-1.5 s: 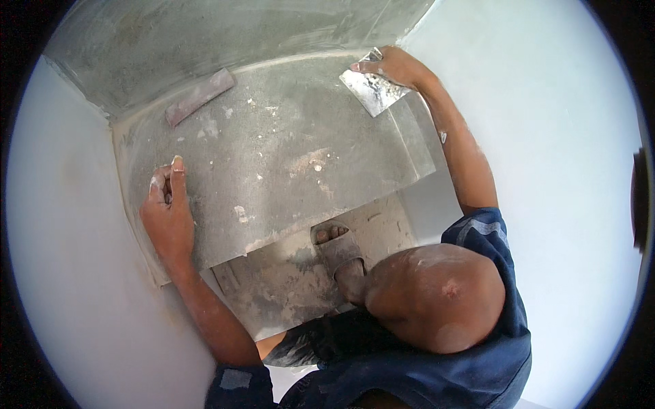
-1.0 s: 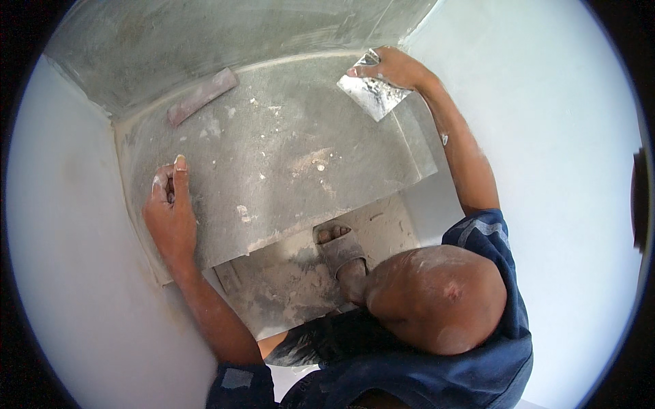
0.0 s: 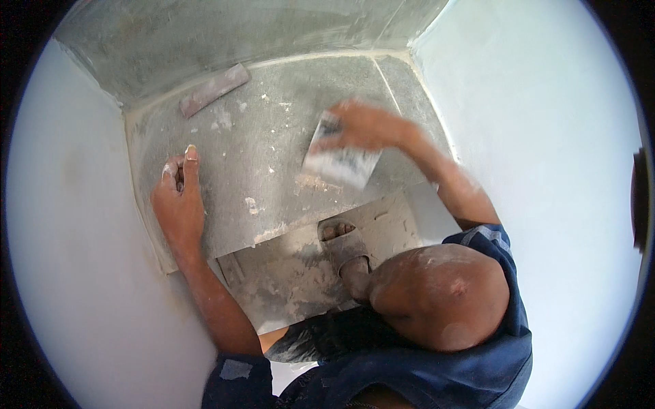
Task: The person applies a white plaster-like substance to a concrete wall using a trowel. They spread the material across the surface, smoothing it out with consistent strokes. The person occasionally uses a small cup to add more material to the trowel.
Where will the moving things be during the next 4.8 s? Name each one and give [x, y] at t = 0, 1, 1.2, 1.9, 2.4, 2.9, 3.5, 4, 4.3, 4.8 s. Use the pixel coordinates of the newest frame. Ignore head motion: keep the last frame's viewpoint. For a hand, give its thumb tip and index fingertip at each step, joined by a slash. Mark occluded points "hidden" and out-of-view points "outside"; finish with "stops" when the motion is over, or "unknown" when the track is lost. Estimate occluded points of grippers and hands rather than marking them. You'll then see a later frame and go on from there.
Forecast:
plaster-stained metal scraper blade: [342, 155] [393, 149] [373, 151] [324, 84] [313, 120] [323, 109] [313, 175] [309, 218] [318, 77] [322, 81]
right hand: [312, 151]/[325, 118] [375, 159]/[382, 132] [354, 154]/[364, 136] [294, 74]/[320, 69] [289, 94]/[308, 80] [293, 109]/[312, 97] [282, 182]/[290, 147] [279, 204]/[284, 167] [293, 61]/[325, 69] [314, 53]/[333, 64]

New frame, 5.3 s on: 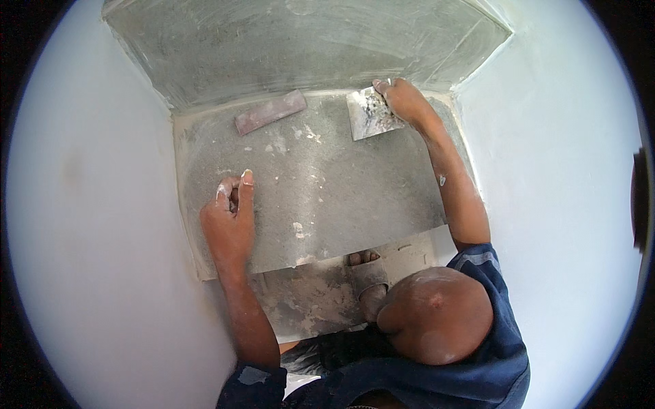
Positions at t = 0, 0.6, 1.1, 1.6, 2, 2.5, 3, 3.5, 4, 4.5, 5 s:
plaster-stained metal scraper blade: [372, 112] [372, 109] [345, 116] [337, 118] [332, 131] [318, 160] [316, 160] [309, 216] [313, 254] [339, 118] [320, 122]
rolled mauve sandpaper tube: [270, 112] [273, 111] [295, 246] [304, 251] [304, 257] [302, 259] [204, 220] [205, 215] [209, 215] [216, 213] [218, 213]
left hand: [249, 177]/[242, 188] [300, 142]/[274, 111] [296, 263]/[282, 229] [312, 267]/[296, 238] [310, 272]/[297, 246] [306, 275]/[290, 248] [225, 218]/[200, 213] [226, 212]/[198, 207] [228, 213]/[201, 208] [234, 211]/[207, 206] [235, 211]/[208, 207]
right hand: [373, 85]/[378, 94] [378, 77]/[386, 91] [359, 84]/[367, 98] [344, 87]/[354, 98] [326, 97]/[346, 108] [300, 140]/[309, 121] [288, 164]/[297, 146] [288, 224]/[278, 190] [293, 246]/[298, 221] [344, 87]/[353, 109] [324, 87]/[343, 105]

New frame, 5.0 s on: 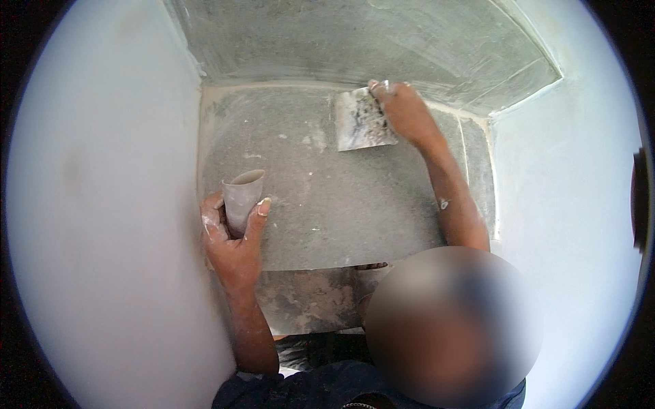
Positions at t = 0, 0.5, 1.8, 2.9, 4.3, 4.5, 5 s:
plaster-stained metal scraper blade: [363, 121] [355, 125] [399, 130] [361, 120] [345, 113] [343, 122] [343, 132]
right hand: [377, 86]/[389, 108] [361, 89]/[371, 97] [389, 100]/[398, 104] [342, 89]/[353, 84] [322, 89]/[326, 72] [318, 97]/[326, 82] [322, 104]/[329, 86]

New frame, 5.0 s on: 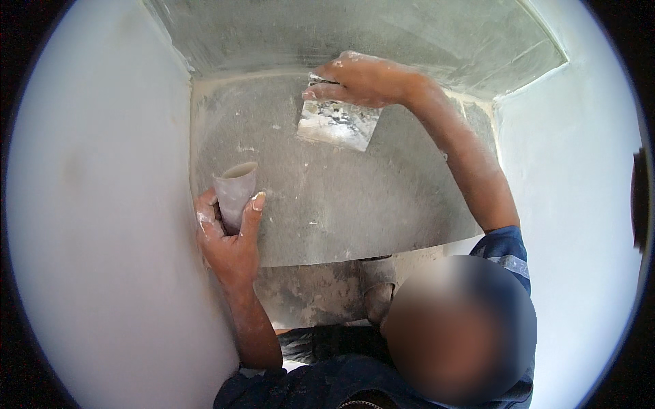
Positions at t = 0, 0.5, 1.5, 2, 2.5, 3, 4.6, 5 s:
plaster-stained metal scraper blade: [339, 120] [340, 168] [325, 108] [309, 116] [296, 140] [281, 119] [248, 115] [234, 138]
rolled mauve sandpaper tube: [234, 194] [236, 194] [229, 198] [230, 197] [233, 198] [224, 203] [225, 232] [226, 234]
left hand: [257, 196]/[224, 187] [258, 196]/[225, 186] [249, 196]/[219, 185] [251, 199]/[224, 184] [251, 200]/[222, 189] [246, 204]/[224, 192] [242, 233]/[219, 229] [246, 234]/[223, 226]
right hand: [314, 92]/[322, 73] [324, 133]/[325, 110] [343, 115]/[337, 100] [327, 131]/[311, 117] [313, 133]/[299, 120] [300, 127]/[283, 113] [247, 143]/[254, 118] [247, 140]/[243, 129]

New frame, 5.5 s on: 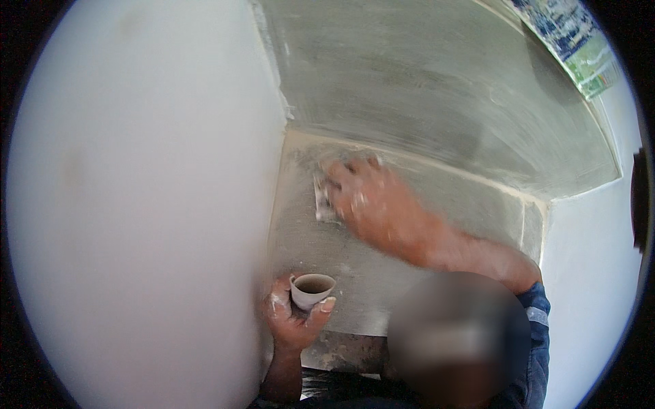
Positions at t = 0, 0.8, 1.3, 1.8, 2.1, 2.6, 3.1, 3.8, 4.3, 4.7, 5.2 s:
plaster-stained metal scraper blade: [324, 200] [292, 199] [291, 170] [290, 188] [289, 191] [304, 157] [310, 127] [291, 132] [301, 137] [325, 157] [388, 154]
rolled mauve sandpaper tube: [311, 291] [317, 283] [311, 283] [310, 283] [309, 281] [312, 279] [316, 276] [320, 271] [319, 270] [318, 270] [314, 267]
left hand: [328, 298]/[300, 277] [333, 291]/[311, 271] [331, 290]/[310, 272] [330, 290]/[309, 274] [330, 289]/[310, 274] [332, 286]/[311, 269] [336, 282]/[312, 261] [336, 281]/[317, 254] [338, 277]/[316, 265] [336, 279]/[315, 254] [332, 273]/[313, 253]
right hand: [344, 200]/[330, 185] [309, 204]/[311, 196] [300, 181]/[306, 174] [301, 190]/[310, 178] [300, 192]/[305, 181] [324, 162]/[326, 155] [331, 134]/[334, 129] [307, 140]/[314, 127] [313, 149]/[322, 134] [331, 160]/[347, 142] [391, 165]/[404, 149]

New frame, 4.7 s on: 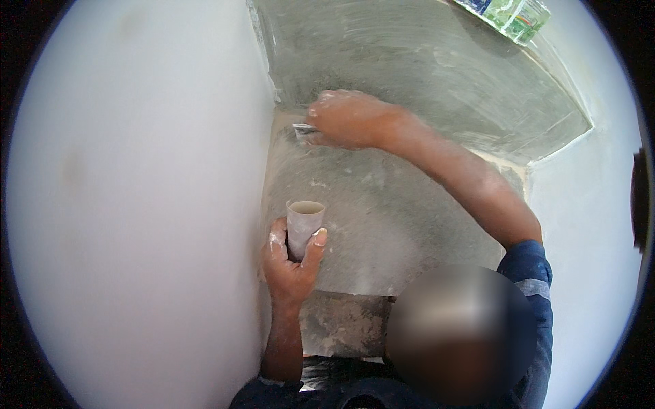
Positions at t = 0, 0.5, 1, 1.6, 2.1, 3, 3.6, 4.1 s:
plaster-stained metal scraper blade: [305, 131] [360, 125] [351, 127] [334, 122] [339, 108] [361, 109] [346, 105] [371, 163]
right hand: [310, 132]/[324, 118] [363, 133]/[375, 121] [355, 131]/[371, 122] [339, 129]/[350, 117] [345, 121]/[359, 110] [365, 122]/[377, 112] [348, 120]/[366, 109] [375, 173]/[387, 154]

